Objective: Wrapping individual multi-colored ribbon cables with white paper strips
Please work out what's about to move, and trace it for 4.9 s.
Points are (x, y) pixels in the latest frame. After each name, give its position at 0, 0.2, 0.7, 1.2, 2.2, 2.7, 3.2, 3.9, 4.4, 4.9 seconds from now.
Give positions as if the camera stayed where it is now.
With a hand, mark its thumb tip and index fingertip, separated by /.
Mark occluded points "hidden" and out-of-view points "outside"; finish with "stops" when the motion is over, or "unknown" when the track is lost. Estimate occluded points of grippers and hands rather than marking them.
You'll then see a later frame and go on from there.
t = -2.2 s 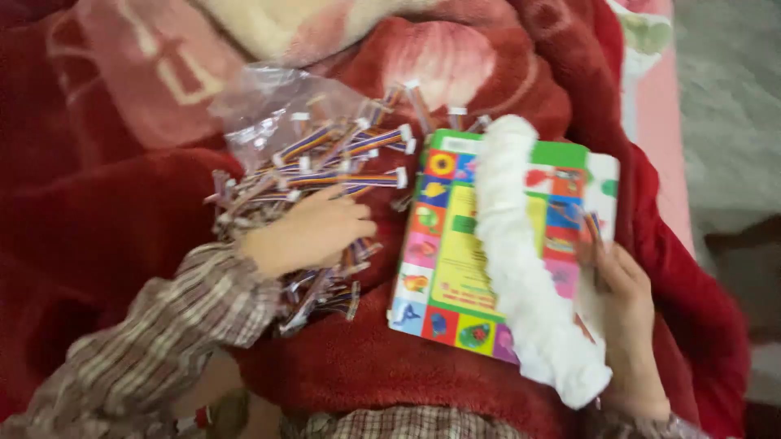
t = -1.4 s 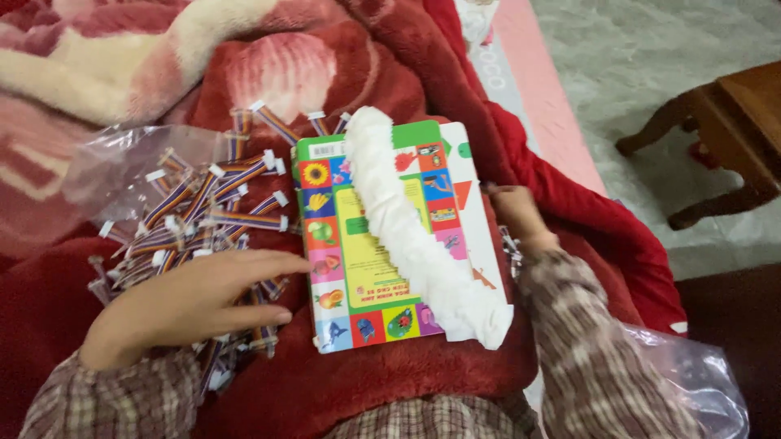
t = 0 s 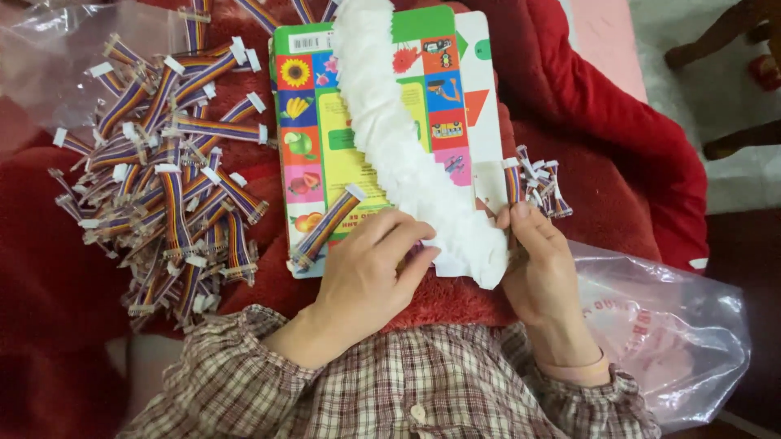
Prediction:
multi-colored ribbon cable: (514, 195) (511, 199) (506, 198) (506, 199) (512, 195) (474, 218) (485, 227) (432, 228) (423, 272) (423, 228)
small white paper strip: hidden hidden hidden hidden hidden (418, 239) (418, 256) (382, 126) (440, 154) (419, 254)
left hand: (429, 250)/(435, 236) (432, 248)/(434, 236) (426, 250)/(433, 245) (430, 242)/(428, 245) (476, 335)/(473, 332) (427, 268)/(409, 228) (410, 263)/(413, 222) (408, 263)/(371, 141) (409, 293)/(412, 178) (425, 260)/(415, 258)
right hand: (523, 206)/(501, 227) (523, 210)/(500, 230) (515, 208)/(498, 226) (513, 207)/(495, 225) (517, 206)/(506, 222) (488, 237)/(469, 261) (500, 241)/(482, 263) (452, 243)/(425, 260) (431, 295)/(431, 303) (440, 258)/(433, 236)

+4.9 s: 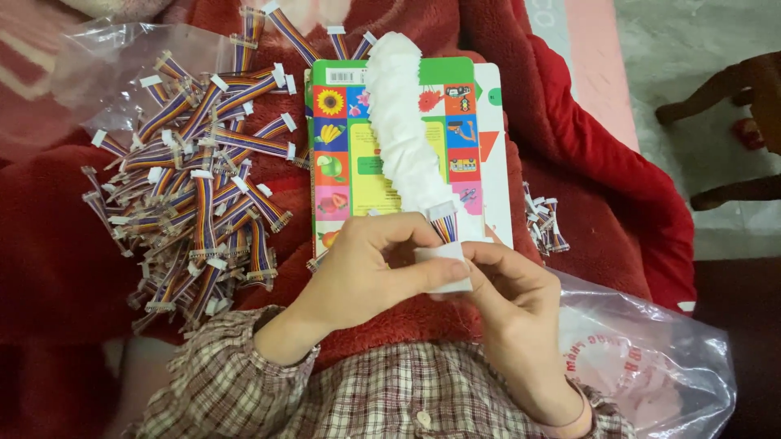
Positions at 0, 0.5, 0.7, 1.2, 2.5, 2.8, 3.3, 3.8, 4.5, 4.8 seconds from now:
multi-colored ribbon cable: (449, 244) (446, 250) (444, 242) (426, 277) (431, 289) (442, 282) (437, 300) (438, 297) (430, 305) hidden
small white paper strip: (444, 268) (435, 252) (436, 248) (434, 256) (437, 290) (442, 282) (433, 299) (437, 296) (431, 305) hidden
left hand: (453, 274)/(442, 272) (447, 256)/(432, 259) (443, 246)/(431, 256) (383, 283)/(423, 283) (418, 295)/(419, 293) (423, 279)/(429, 273) (434, 303)/(427, 290) (435, 297)/(413, 295) (421, 307)/(435, 285) (427, 304)/(416, 296)
right hand: (461, 274)/(455, 253) (466, 279)/(446, 254) (456, 274)/(454, 259) (450, 305)/(452, 287) (448, 307)/(447, 288) (453, 297)/(450, 281) (457, 317)/(447, 303) (456, 314)/(442, 295) (459, 327)/(459, 319) (451, 320)/(443, 309)

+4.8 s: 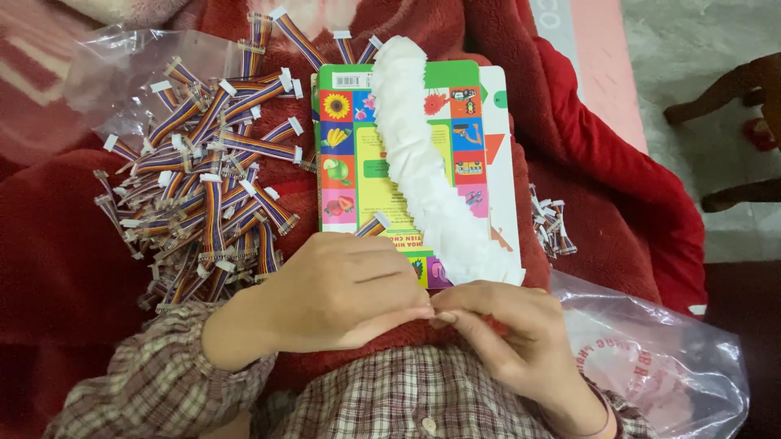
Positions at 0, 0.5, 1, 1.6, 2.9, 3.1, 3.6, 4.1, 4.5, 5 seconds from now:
multi-colored ribbon cable: (369, 228) (368, 245) (417, 241) (439, 302) (532, 225) (532, 225) (530, 226) (527, 225) (534, 220) (532, 218)
left hand: (423, 305)/(412, 296) (355, 255)/(358, 222) (417, 256)/(429, 234) (435, 309)/(433, 303) (444, 260)/(449, 254) (445, 260)/(448, 252) (445, 253)/(442, 254) (454, 269)/(457, 237) (455, 250)/(453, 253) (474, 317)/(468, 317)
right hand: (448, 320)/(440, 310) (572, 210)/(576, 193) (428, 268)/(409, 240) (450, 322)/(426, 343) (533, 228)/(520, 231) (534, 230)/(521, 232) (532, 233)/(519, 235) (529, 232)/(515, 234) (534, 220)/(512, 233) (533, 220)/(517, 228)

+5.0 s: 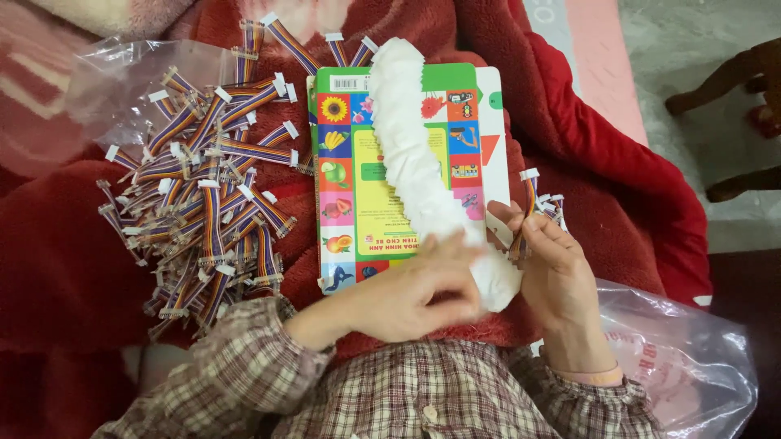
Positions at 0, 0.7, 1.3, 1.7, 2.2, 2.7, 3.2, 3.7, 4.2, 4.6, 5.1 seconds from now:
multi-colored ribbon cable: (528, 215) (498, 243) (467, 237) (459, 243) (452, 235) (432, 271) (447, 280) (445, 285) (486, 271) (482, 277) (477, 279)
small white paper strip: hidden (448, 241) (461, 263) (453, 255) (446, 244) (440, 249) (440, 275) (445, 285) hidden hidden hidden
left hand: (474, 314)/(468, 314) (444, 262)/(424, 225) (465, 273)/(460, 265) (460, 254)/(450, 255) (456, 246)/(440, 248) (373, 205)/(437, 270) (425, 292)/(425, 298) (436, 312)/(431, 302) (446, 272)/(455, 264) (449, 274)/(442, 268) (451, 283)/(448, 277)
right hand: (531, 216)/(515, 225) (505, 262)/(497, 275) (470, 265)/(457, 245) (465, 272)/(450, 249) (471, 270)/(463, 256) (462, 295)/(459, 279) (452, 298)/(459, 268) (464, 293)/(458, 283) (472, 278)/(463, 274) (458, 288)/(457, 283) (460, 302)/(454, 295)

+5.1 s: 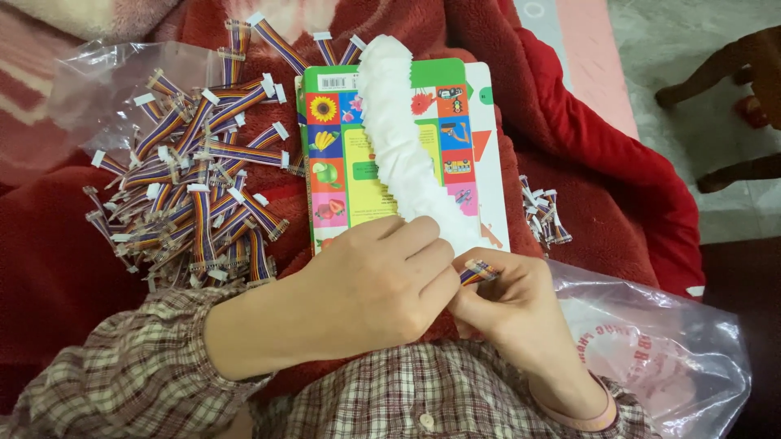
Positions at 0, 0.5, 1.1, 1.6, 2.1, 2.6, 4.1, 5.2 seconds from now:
multi-colored ribbon cable: (467, 277) (466, 295) (474, 281) (467, 291) (454, 313) (451, 271) (434, 286) (437, 293)
small white paper strip: hidden (455, 295) (451, 298) (446, 301) (442, 317) (450, 263) (441, 283) (440, 293)
left hand: (441, 282)/(438, 276) (422, 246)/(421, 244) (438, 296)/(436, 284) (437, 283)/(434, 284) (427, 286)/(431, 292) (433, 294)/(443, 268) (427, 301)/(414, 293) (427, 299)/(410, 301)
right hand: (452, 300)/(446, 293) (467, 299)/(458, 297) (459, 303)/(452, 299) (453, 316)/(450, 318) (456, 333)/(449, 331) (475, 282)/(466, 269) (460, 293)/(458, 266) (460, 302)/(451, 276)

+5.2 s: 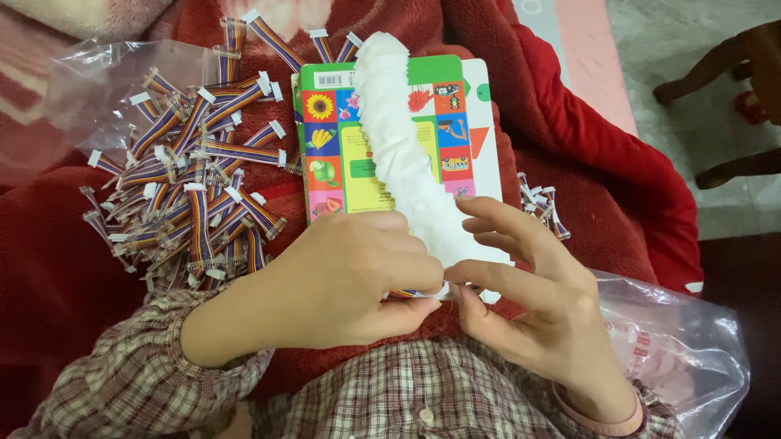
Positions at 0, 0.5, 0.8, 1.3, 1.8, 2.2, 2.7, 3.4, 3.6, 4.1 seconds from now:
small white paper strip: (441, 291) (442, 295) (443, 296) (444, 296) (441, 289) (441, 292) (443, 289) (454, 290) (457, 293) (450, 286)
left hand: (427, 297)/(410, 300) (425, 301)/(407, 301) (424, 301)/(409, 304) (421, 300)/(410, 302) (425, 298)/(416, 296) (426, 298)/(414, 296) (423, 297)/(411, 295) (432, 302)/(416, 301) (431, 306)/(414, 309) (436, 304)/(427, 304)
right hand: (460, 301)/(451, 274) (458, 306)/(449, 283) (463, 309)/(445, 286) (465, 313)/(448, 287) (462, 306)/(453, 277) (462, 303)/(456, 280) (465, 294)/(464, 282) (480, 297)/(479, 282) (480, 300)/(480, 285) (460, 308)/(444, 275)

